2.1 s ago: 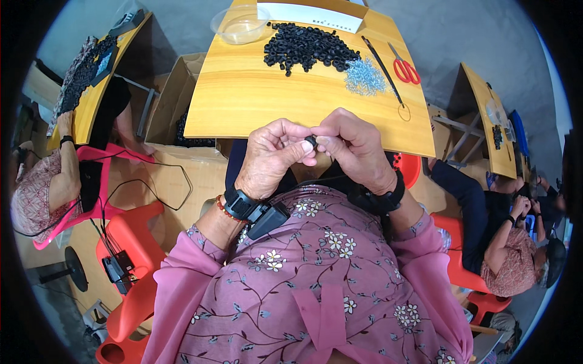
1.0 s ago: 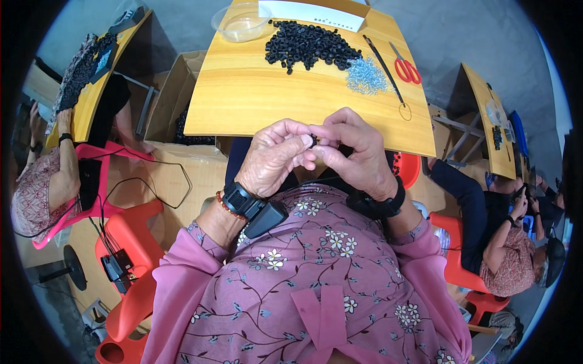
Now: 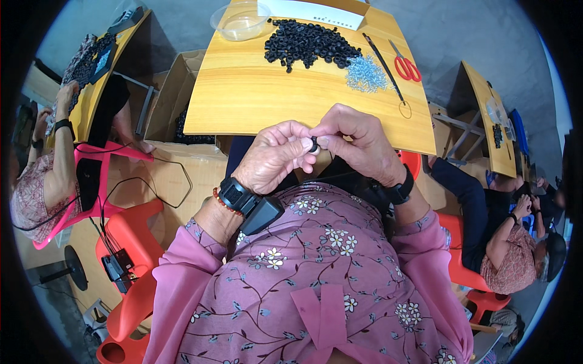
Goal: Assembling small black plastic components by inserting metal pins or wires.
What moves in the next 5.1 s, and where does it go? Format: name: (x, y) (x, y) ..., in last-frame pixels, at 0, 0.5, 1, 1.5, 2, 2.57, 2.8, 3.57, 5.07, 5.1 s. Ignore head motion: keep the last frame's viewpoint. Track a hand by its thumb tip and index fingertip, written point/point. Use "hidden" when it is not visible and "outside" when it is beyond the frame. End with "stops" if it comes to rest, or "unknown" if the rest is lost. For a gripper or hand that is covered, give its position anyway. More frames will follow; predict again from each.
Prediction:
left hand: (305, 140)/(310, 137) (307, 141)/(312, 138) (301, 138)/(309, 136) (299, 134)/(309, 134) (301, 137)/(313, 137) (302, 142)/(312, 145) (299, 139)/(311, 142) (293, 130)/(305, 135) (229, 81)/(231, 74) (233, 83)/(235, 76)
right hand: (321, 140)/(316, 134) (323, 141)/(320, 136) (322, 145)/(312, 131) (306, 155)/(310, 132) (313, 151)/(318, 136) (314, 156)/(323, 151) (310, 157)/(320, 150) (308, 154)/(312, 137) (370, 202)/(366, 188) (374, 217)/(370, 202)

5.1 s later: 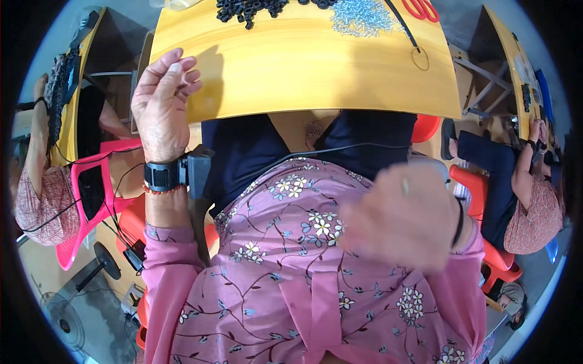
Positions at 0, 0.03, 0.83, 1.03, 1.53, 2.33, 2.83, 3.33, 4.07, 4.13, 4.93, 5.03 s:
round black plastic cap: hidden hidden hidden hidden hidden (226, 2) (279, 57) (283, 59) (291, 69) stops
left hand: (170, 66)/(174, 54) (174, 66)/(179, 54) (224, 44)/(227, 34) (219, 46)/(222, 26) (244, 24)/(237, 14) (225, 4)/outside (275, 49)/(283, 47) (291, 65)/(293, 52) (299, 80)/(290, 66) stops
right hand: (359, 213)/(352, 198) (359, 241)/(351, 228) (281, 325)/(277, 306) (355, 266)/(341, 251) (338, 157)/(335, 132) (384, 58)/(381, 44) (385, 54)/(379, 41) (380, 52)/(379, 48) (302, 60)/(298, 61) (300, 60)/(297, 61) (305, 59)/(292, 49) (301, 37)/(292, 27)

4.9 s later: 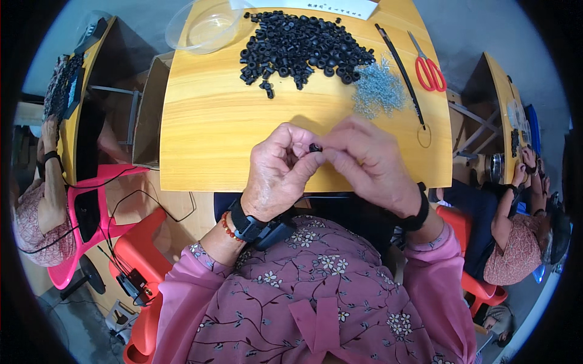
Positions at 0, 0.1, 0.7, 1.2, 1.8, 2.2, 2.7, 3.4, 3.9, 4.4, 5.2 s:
round black plastic cap: (315, 147) (316, 149) (321, 154) (314, 147) (312, 143) (312, 145) (311, 147) (310, 146) (310, 148) (315, 152) (321, 164)
small black plastic insert: (271, 94) (271, 94) (273, 89) (328, 111) (324, 141) (321, 141) (315, 145) (322, 143) (318, 147) (320, 152) hidden
right hand: (333, 150)/(323, 141) (331, 128)/(324, 115) (273, 97)/(284, 86) (331, 117)/(324, 104) (330, 146)/(324, 134) (327, 147)/(323, 136) (326, 150)/(323, 142) (331, 150)/(327, 138) (328, 152)/(324, 145) (329, 156)/(324, 148) (332, 161)/(320, 151)

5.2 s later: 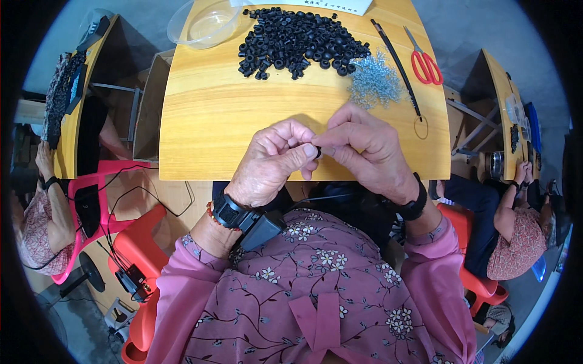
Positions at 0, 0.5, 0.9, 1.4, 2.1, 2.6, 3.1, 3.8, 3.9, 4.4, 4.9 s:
round black plastic cap: (317, 151) (317, 143) (315, 141) (316, 140) (315, 138) (306, 141) (309, 136) (309, 134) (310, 135) (275, 108) hidden
left hand: (312, 146)/(315, 143) (308, 140)/(313, 137) (306, 134)/(313, 135) (305, 138)/(311, 144) (304, 133)/(314, 133) (299, 134)/(306, 133) (299, 133)/(305, 134) (297, 131)/(304, 139) (299, 130)/(306, 139) (258, 111)/(268, 101) (137, 96)/(117, 97)
right hand: (328, 149)/(315, 138) (319, 163)/(317, 129) (314, 160)/(319, 133) (313, 156)/(317, 133) (315, 159)/(313, 126) (305, 155)/(305, 123) (307, 154)/(318, 137) (308, 149)/(323, 141) (308, 149)/(323, 142) (334, 160)/(341, 140) (352, 155)/(357, 149)

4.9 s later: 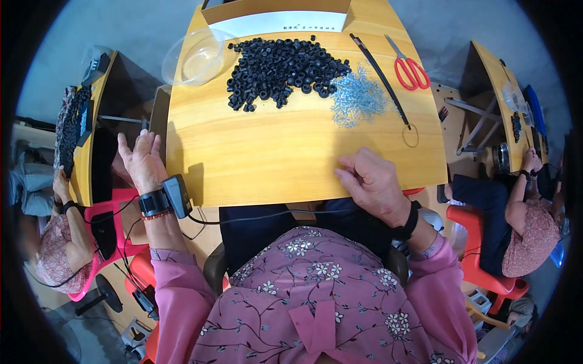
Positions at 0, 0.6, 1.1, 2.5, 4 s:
small metal spring: hidden hidden hidden (338, 148) (307, 162)
left hand: (144, 132)/(126, 133) (294, 113)/(305, 86) (298, 137)/(306, 113) (300, 159)/(293, 142) (302, 165)/(297, 150)
right hand: (342, 173)/(346, 167) (338, 175)/(343, 166) (346, 170)/(348, 161) (345, 154)/(345, 148) (319, 168)/(313, 160)

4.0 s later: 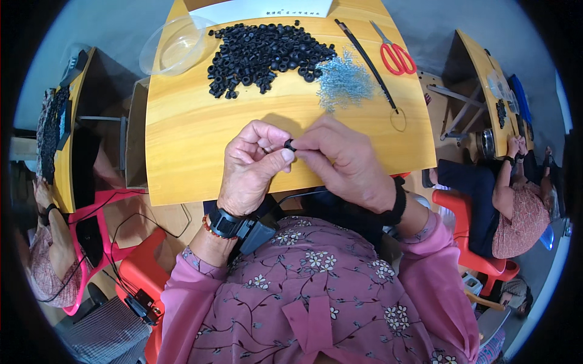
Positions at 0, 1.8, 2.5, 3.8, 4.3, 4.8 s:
round black plastic cap: (290, 145) (271, 133) stops
small metal spring: (294, 147) (272, 132) stops
tangled small metal springs: hidden (342, 107) (381, 105) (387, 102) hidden hidden
left hand: (289, 151)/(283, 136) (278, 138)/(269, 128) (274, 139)/(267, 129) stops
right hand: (307, 154)/(301, 145) (350, 119)/(349, 113) (387, 111)/(384, 104) (395, 106)/(394, 101) (374, 116)/(372, 110) (373, 120)/(373, 115)

